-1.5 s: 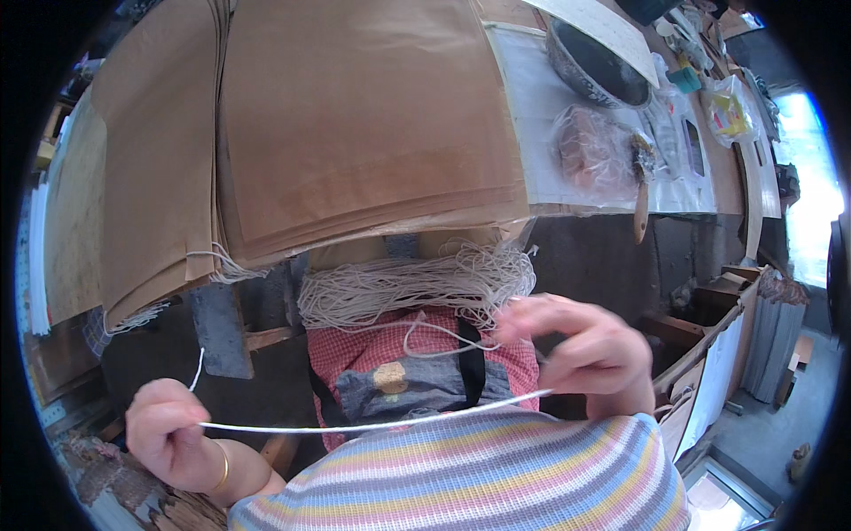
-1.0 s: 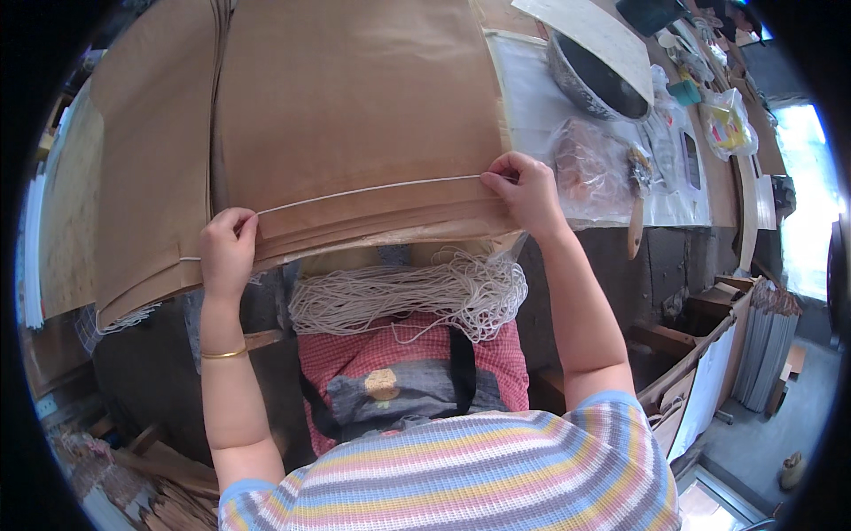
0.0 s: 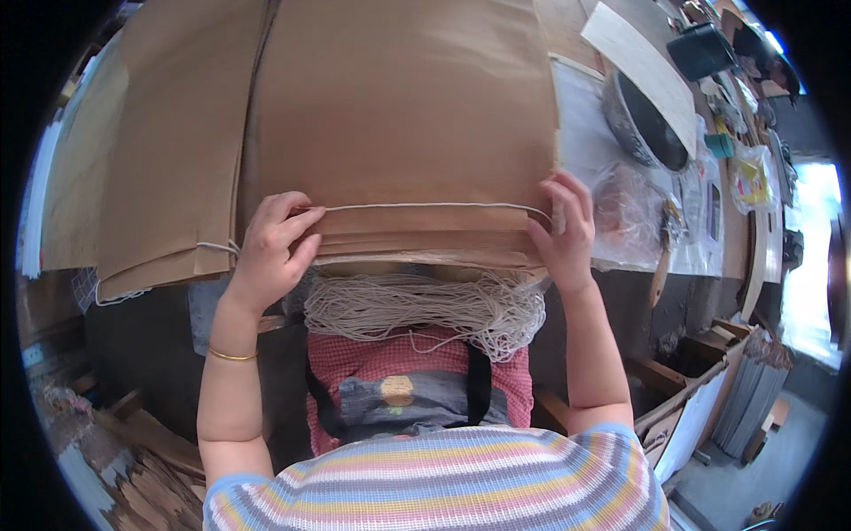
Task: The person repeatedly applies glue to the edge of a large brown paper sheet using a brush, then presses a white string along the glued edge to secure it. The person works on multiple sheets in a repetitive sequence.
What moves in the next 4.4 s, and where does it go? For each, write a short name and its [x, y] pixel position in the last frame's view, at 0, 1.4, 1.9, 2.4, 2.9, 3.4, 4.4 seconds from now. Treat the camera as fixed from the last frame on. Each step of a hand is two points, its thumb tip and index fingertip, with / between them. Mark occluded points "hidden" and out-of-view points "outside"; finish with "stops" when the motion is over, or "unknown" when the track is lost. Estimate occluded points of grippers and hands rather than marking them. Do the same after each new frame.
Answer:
large brown paper sheet: [406, 100] [413, 28] [426, 40] [436, 40] [432, 40] [438, 42] [149, 115]
left hand: [313, 239]/[317, 211] [337, 231]/[297, 181] [338, 231]/[293, 181] unknown
right hand: [531, 209]/[540, 199] [544, 205]/[557, 185] [527, 197]/[545, 185] [521, 195]/[542, 180] [524, 195]/[541, 182] [528, 192]/[546, 184] [280, 203]/[274, 198]

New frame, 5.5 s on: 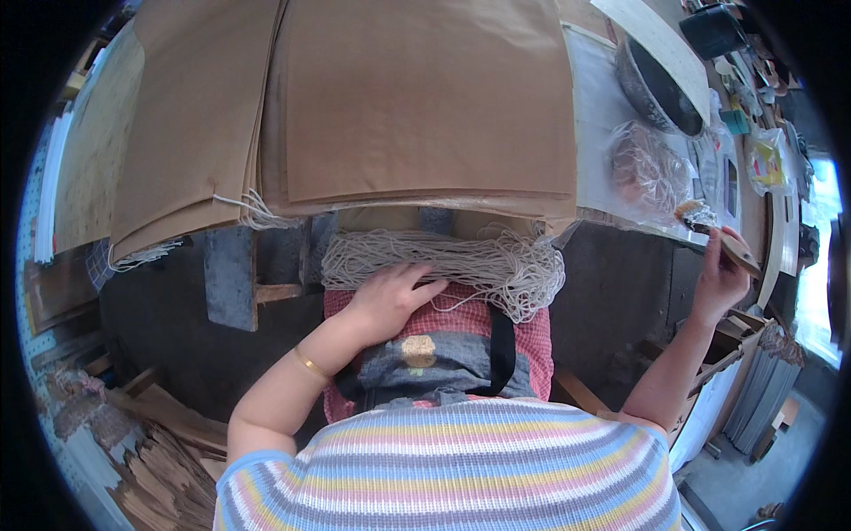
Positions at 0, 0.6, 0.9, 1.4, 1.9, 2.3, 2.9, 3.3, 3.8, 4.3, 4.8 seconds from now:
wooden-handled glue brush: [718, 235] [444, 163] [438, 142] [601, 142] [683, 213] stops
large brown paper sheet: [428, 80] [428, 80] [428, 80] [428, 80] [428, 80] [428, 80] [428, 80] [428, 80] [424, 72] [419, 55] [424, 59]
white string: hidden [315, 274] [327, 260] [348, 236] [393, 337] [428, 306] [444, 159] [442, 166] [449, 168] hidden hidden
left hand: [422, 297]/[428, 293] [275, 278]/[275, 281] [336, 233]/[333, 225] [323, 230]/[319, 231] [229, 404]/[232, 399] [412, 324]/[432, 271] [306, 173]/[308, 167] [309, 173]/[306, 158] [327, 193]/[342, 175] [329, 167]/[318, 164] [392, 218]/[342, 144]
right hand: [709, 230]/[718, 224] [439, 153]/[434, 158] [431, 130]/[447, 146] [627, 130]/[615, 136] [566, 281]/[566, 244] [452, 329]/[451, 319] [570, 179]/[567, 171] [554, 183]/[563, 177] [555, 184]/[569, 182] [527, 156]/[531, 147] [472, 191]/[515, 139]

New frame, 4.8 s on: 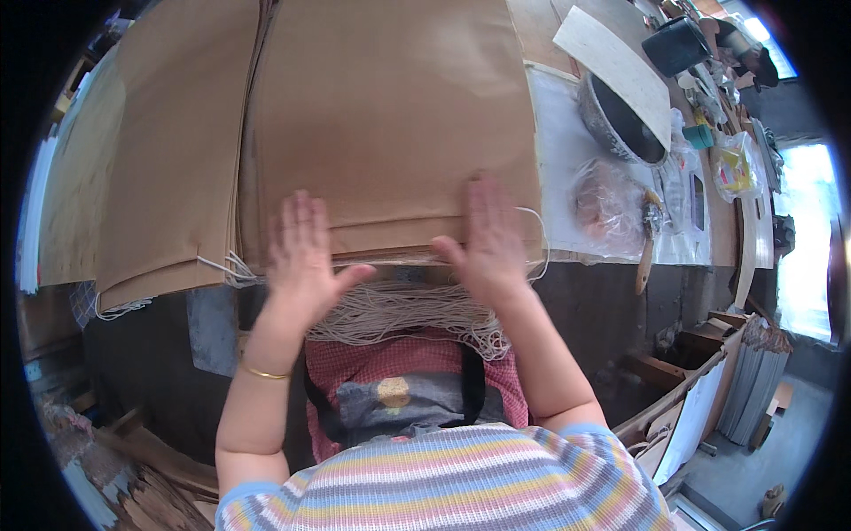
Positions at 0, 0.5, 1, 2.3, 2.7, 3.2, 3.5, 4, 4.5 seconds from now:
wooden-handled glue brush: [648, 243] [648, 243] [648, 243] [668, 145] [668, 142] [463, 194] [348, 198] [442, 175] [593, 173]
large brown paper sheet: [392, 106] [396, 73] [187, 122] stops
white string: hidden hidden hidden hidden hidden [375, 310] [379, 277] [382, 278] [387, 283]
left hand: [367, 270]/[316, 199] [296, 245]/[285, 228] [118, 297]/[129, 307] [290, 245]/[276, 213] [354, 331]/[360, 322] [306, 313]/[307, 306] [304, 273]/[304, 267] [304, 269]/[303, 265] [301, 260]/[296, 265]
right hand: [442, 239]/[482, 185] [573, 232]/[566, 204] [333, 214]/[325, 188] [657, 137]/[656, 144] [659, 130]/[659, 143] [492, 205]/[492, 187] [366, 211]/[359, 193] [451, 182]/[451, 180] [609, 170]/[600, 167]

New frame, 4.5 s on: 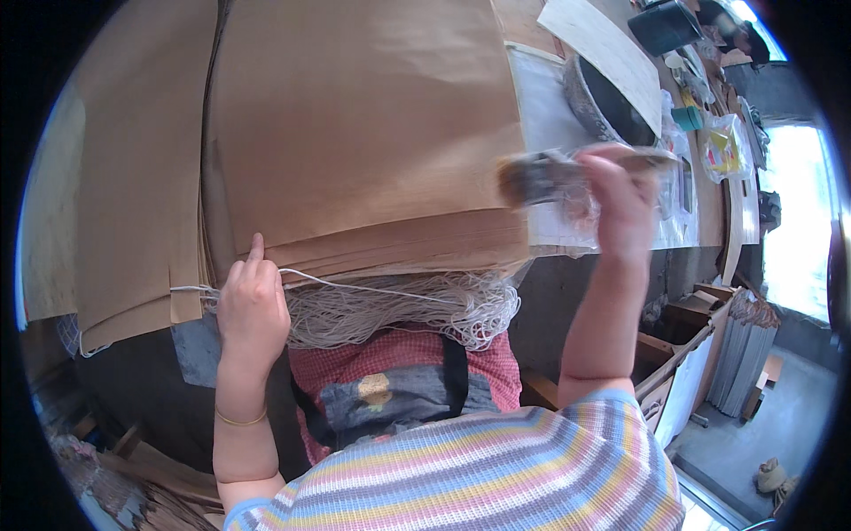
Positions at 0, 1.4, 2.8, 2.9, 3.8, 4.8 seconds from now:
wooden-handled glue brush: [582, 171] [633, 225] [633, 225] [633, 225] [633, 225] [671, 251]
large brown paper sheet: [366, 106] [366, 106] [359, 72] [361, 69] [133, 152] [133, 175]
white string: [366, 288] [392, 195] hidden hidden hidden hidden
left hand: [275, 273]/[271, 278] [260, 226]/[259, 211] [311, 238]/[252, 189] [309, 236]/[252, 190] [87, 333]/[96, 339] [359, 344]/[358, 342]
right hand: [599, 166]/[588, 161] [496, 203]/[520, 196] [491, 182]/[522, 156] [494, 180]/[521, 155] [250, 235]/[240, 211] [663, 240]/[669, 229]

